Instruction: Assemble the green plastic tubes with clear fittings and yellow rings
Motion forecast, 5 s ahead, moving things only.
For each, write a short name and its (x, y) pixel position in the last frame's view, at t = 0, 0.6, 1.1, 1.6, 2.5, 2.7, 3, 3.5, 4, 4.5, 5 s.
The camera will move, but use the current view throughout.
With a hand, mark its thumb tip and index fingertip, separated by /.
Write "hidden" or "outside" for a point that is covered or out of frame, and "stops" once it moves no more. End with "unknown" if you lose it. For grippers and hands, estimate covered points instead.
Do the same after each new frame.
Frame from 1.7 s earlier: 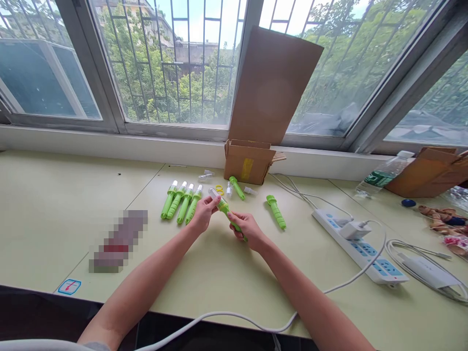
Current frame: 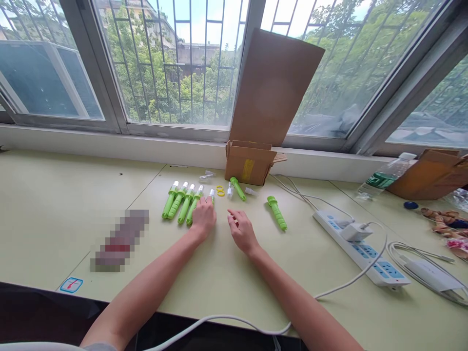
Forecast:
green tube with clear fitting: (209, 206) (208, 208) (203, 210) stops
left hand: (211, 210)/(211, 202) (226, 221)/(230, 218) (227, 222)/(228, 207) (231, 221)/(227, 210) (233, 223)/(227, 210) (233, 223)/(227, 210) (233, 223)/(227, 210) (234, 221)/(226, 207) (226, 213)/(226, 215) (232, 210)/(228, 198) (232, 209)/(227, 196)
right hand: (230, 217)/(226, 211) (231, 218)/(226, 212) (230, 219)/(226, 212) (236, 214)/(233, 208) (236, 209)/(237, 199) (239, 208)/(239, 199) (237, 209)/(237, 198) (240, 208)/(240, 201) (241, 210)/(241, 198) (242, 209)/(243, 199) (246, 206)/(243, 205)

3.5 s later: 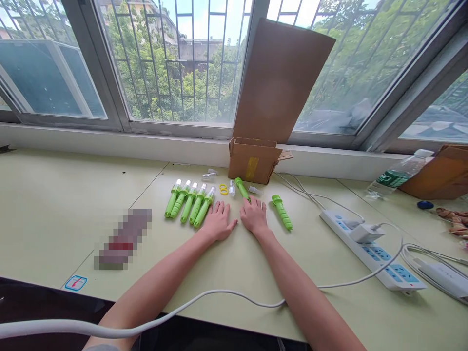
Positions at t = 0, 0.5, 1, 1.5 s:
left hand: (237, 221)/(229, 206) (229, 212)/(229, 214) (236, 209)/(232, 197) (235, 208)/(230, 195)

